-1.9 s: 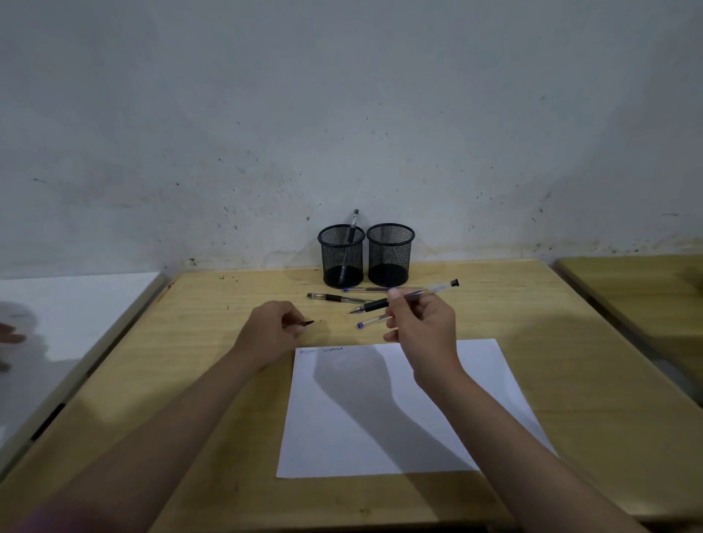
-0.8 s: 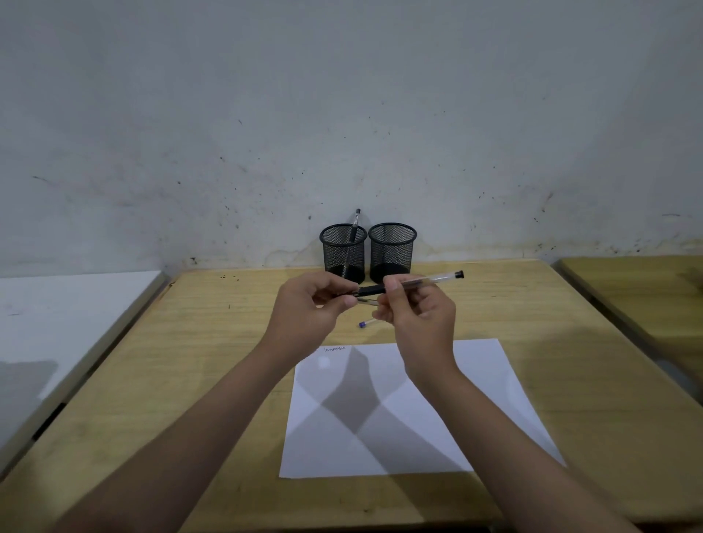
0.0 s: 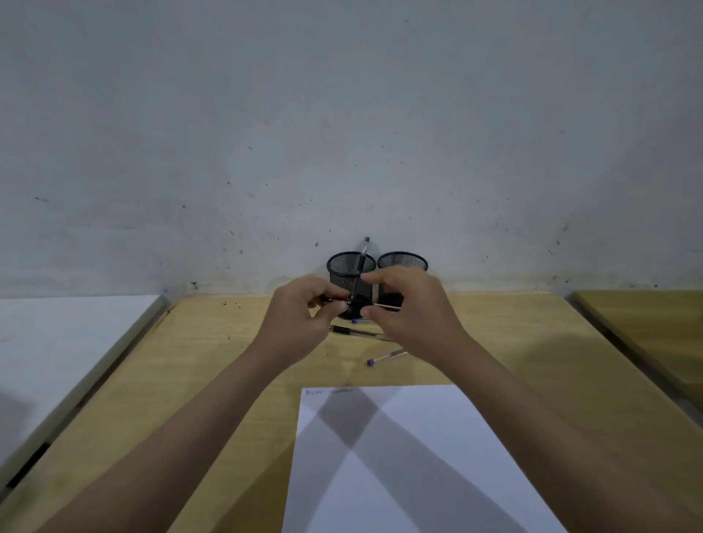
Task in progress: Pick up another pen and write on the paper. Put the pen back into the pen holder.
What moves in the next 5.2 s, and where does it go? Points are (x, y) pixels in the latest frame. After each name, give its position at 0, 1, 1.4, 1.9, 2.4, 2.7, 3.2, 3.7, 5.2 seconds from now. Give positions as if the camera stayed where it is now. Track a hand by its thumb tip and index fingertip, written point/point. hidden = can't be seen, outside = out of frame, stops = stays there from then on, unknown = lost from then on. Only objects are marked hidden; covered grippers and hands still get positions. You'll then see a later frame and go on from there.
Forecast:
black gel pen: (380, 306) (359, 278) stops
black pen cap: (339, 299) (374, 254) stops
black gel pen: (364, 333) (364, 333) (364, 333) (351, 330) (347, 328) (361, 294) (397, 345) (480, 348) (404, 360)
black pen cap: (337, 329) (337, 329) (337, 329) (337, 329) (313, 333) (318, 321) (339, 345) (290, 337) (316, 358)
left hand: (342, 302)/(348, 292) (355, 270)/(332, 255) (343, 314)/(318, 288) (307, 364)/(297, 337) (316, 340)/(313, 323) (321, 323)/(323, 315) (338, 350)/(346, 337) (281, 339)/(285, 332) (314, 431)/(314, 380)
right hand: (366, 307)/(364, 280) (372, 250)/(375, 232) (358, 301)/(355, 297) (349, 322)/(343, 317) (347, 328)/(340, 323) (378, 311)/(382, 316) (367, 331)/(358, 345) (444, 329)/(432, 352) (369, 366)/(379, 368)

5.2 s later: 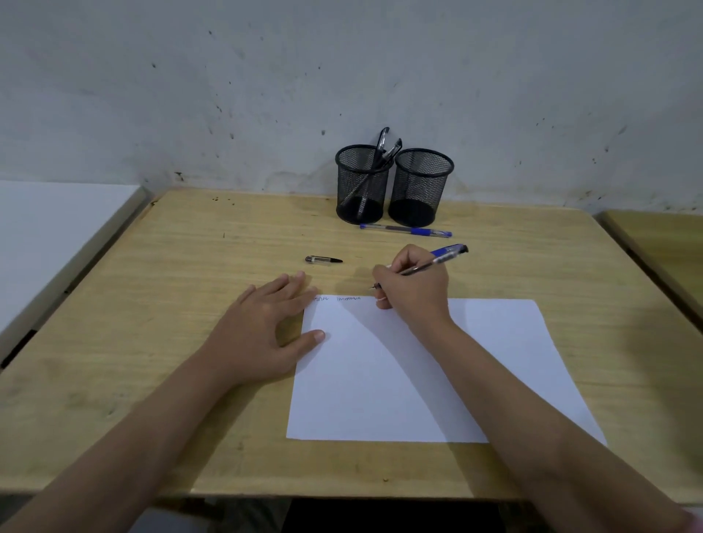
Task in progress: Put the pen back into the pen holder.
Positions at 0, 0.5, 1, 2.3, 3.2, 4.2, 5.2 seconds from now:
black gel pen: (421, 267) (419, 270) (420, 272) (427, 243) (451, 223) (405, 192) (381, 168)
black pen cap: (323, 259) (323, 259) (323, 259) (325, 259) (366, 233) (358, 179) (395, 145)
left hand: (322, 331)/(320, 283) (322, 332)/(320, 282) (321, 332)/(319, 284) (314, 267)/(317, 245) (362, 238)/(374, 233) (359, 177)/(365, 150) (362, 168)/(338, 150)
right hand: (381, 272)/(393, 274) (379, 275)/(399, 280) (383, 272)/(402, 280) (405, 232)/(400, 239) (415, 218)/(416, 225) (386, 195)/(375, 173) (406, 164)/(404, 148)

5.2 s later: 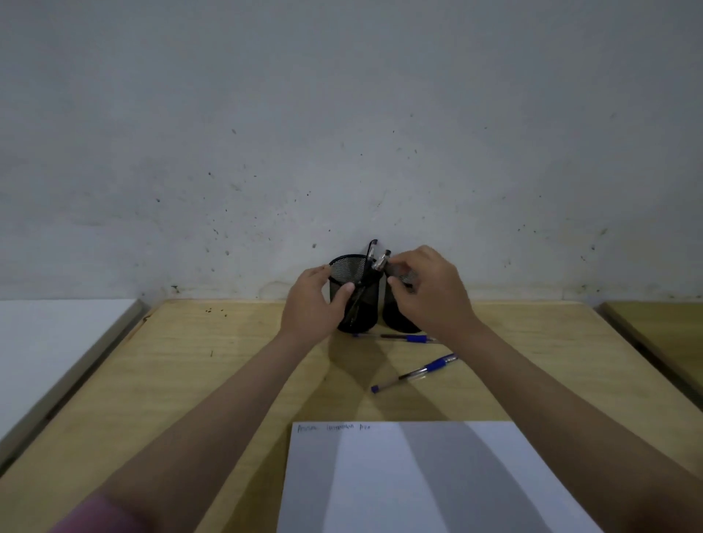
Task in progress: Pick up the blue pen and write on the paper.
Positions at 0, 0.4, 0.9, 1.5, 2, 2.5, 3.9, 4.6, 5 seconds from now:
blue gel pen: (418, 373) (418, 373) (396, 358) (415, 414) (442, 405) (534, 355) (441, 410) stops
blue pen cap: (449, 359) (449, 359) (416, 382) (356, 424) (354, 393) (310, 373) (322, 391) stops
left hand: (351, 283)/(327, 263) (327, 419)/(306, 362) (315, 480)/(290, 383) (378, 453)/(369, 420) (356, 408)/(354, 395) (305, 377)/(308, 364) (302, 489)/(306, 413) stops
right hand: (392, 279)/(390, 263) (443, 363)/(428, 350) (414, 360)/(409, 358) (385, 403)/(380, 403) (382, 368)/(377, 381) (470, 323)/(461, 330) (396, 404)/(413, 411) (394, 410)/(410, 415) (398, 409)/(414, 414)

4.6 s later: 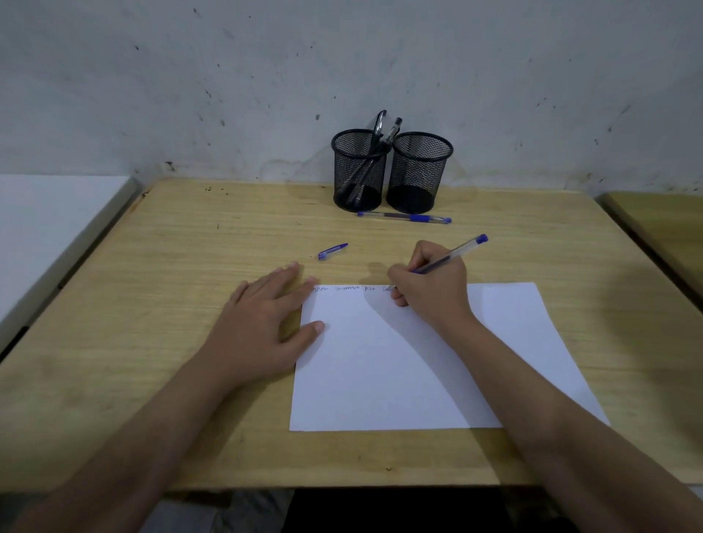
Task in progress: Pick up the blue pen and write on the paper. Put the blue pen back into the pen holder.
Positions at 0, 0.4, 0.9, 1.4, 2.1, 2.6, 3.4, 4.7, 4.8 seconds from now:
blue gel pen: (439, 262) (443, 261) (446, 261) (446, 264) (456, 265) (451, 234) (453, 210) (469, 106) (453, 122)
blue pen cap: (333, 251) (333, 251) (333, 251) (333, 251) (333, 251) (344, 239) (379, 219) (510, 56) (485, 76)
left hand: (318, 325)/(317, 275) (319, 325)/(316, 275) (320, 323)/(317, 275) (319, 324)/(316, 276) (332, 293)/(319, 268) (344, 248)/(345, 242) (373, 224)/(390, 209) (426, 149)/(413, 155) (424, 151)/(414, 160)
right hand: (399, 272)/(414, 273) (402, 272)/(417, 273) (406, 272)/(427, 274) (409, 269)/(427, 275) (411, 243)/(422, 259) (428, 220)/(423, 227) (422, 198)/(420, 212) (474, 81)/(514, 38) (453, 98)/(485, 59)

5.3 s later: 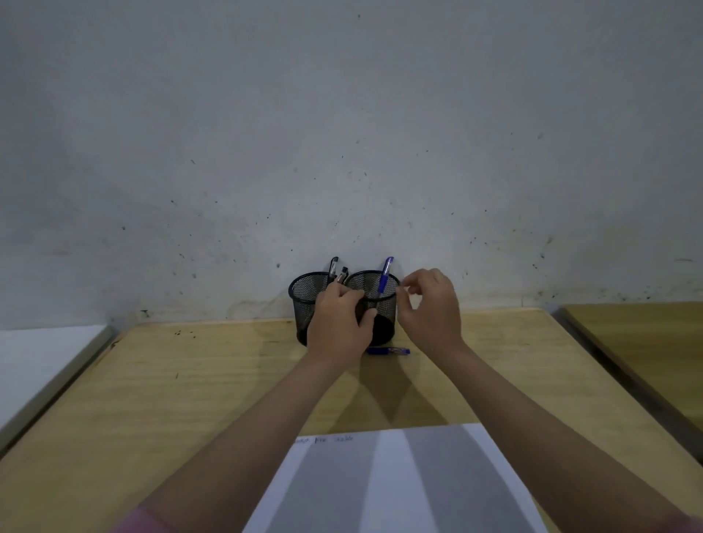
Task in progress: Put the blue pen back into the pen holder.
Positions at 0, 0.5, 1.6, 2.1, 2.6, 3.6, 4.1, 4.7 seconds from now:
blue gel pen: (373, 351) (356, 352) (357, 360) (424, 353) (431, 368) (415, 405) (417, 404) (422, 405)
blue pen cap: (400, 352) hidden (297, 377) (265, 393) (263, 407) stops
left hand: (372, 305)/(360, 289) (261, 404)/(256, 376) (289, 383)/(297, 376) (259, 401)/(257, 386) (254, 421)/(254, 398) (268, 485)/(272, 444) stops
right hand: (399, 288)/(403, 286) (380, 352)/(375, 344) (307, 375)/(300, 377) (377, 357)/(373, 370) (378, 384)/(382, 385) (372, 415)/(388, 425) (376, 416)/(391, 424) (381, 418)/(397, 426)

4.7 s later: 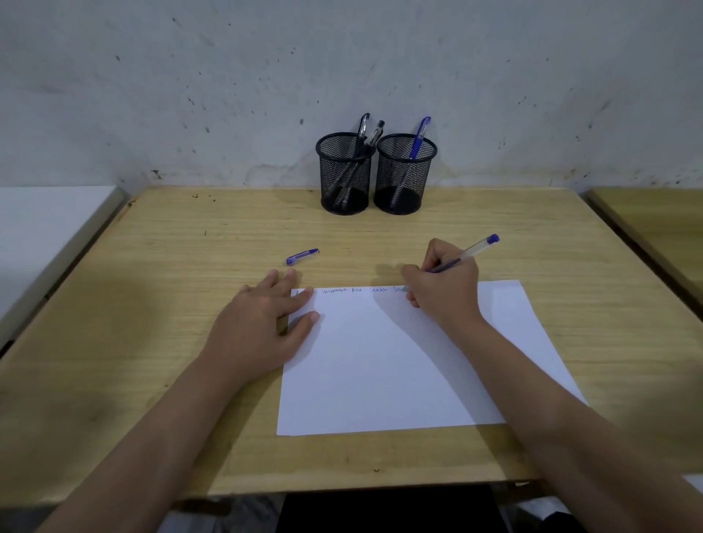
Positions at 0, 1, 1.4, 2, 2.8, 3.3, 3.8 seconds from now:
blue gel pen: (453, 263) (466, 259) (497, 257) (457, 242) (467, 227) (455, 198) (465, 112)
blue pen cap: (302, 256) (302, 256) (302, 255) (355, 225) (383, 216) (411, 179) (501, 73)
left hand: (314, 316)/(313, 287) (315, 315)/(314, 289) (296, 266)/(293, 241) (349, 239)/(353, 223) (373, 218)/(392, 196) (405, 184)/(414, 161) (409, 164)/(392, 146)
right hand: (415, 271)/(434, 274) (426, 265)/(443, 269) (427, 234)/(461, 246) (415, 242)/(426, 231) (426, 223)/(438, 210) (427, 194)/(427, 178) (483, 89)/(504, 54)

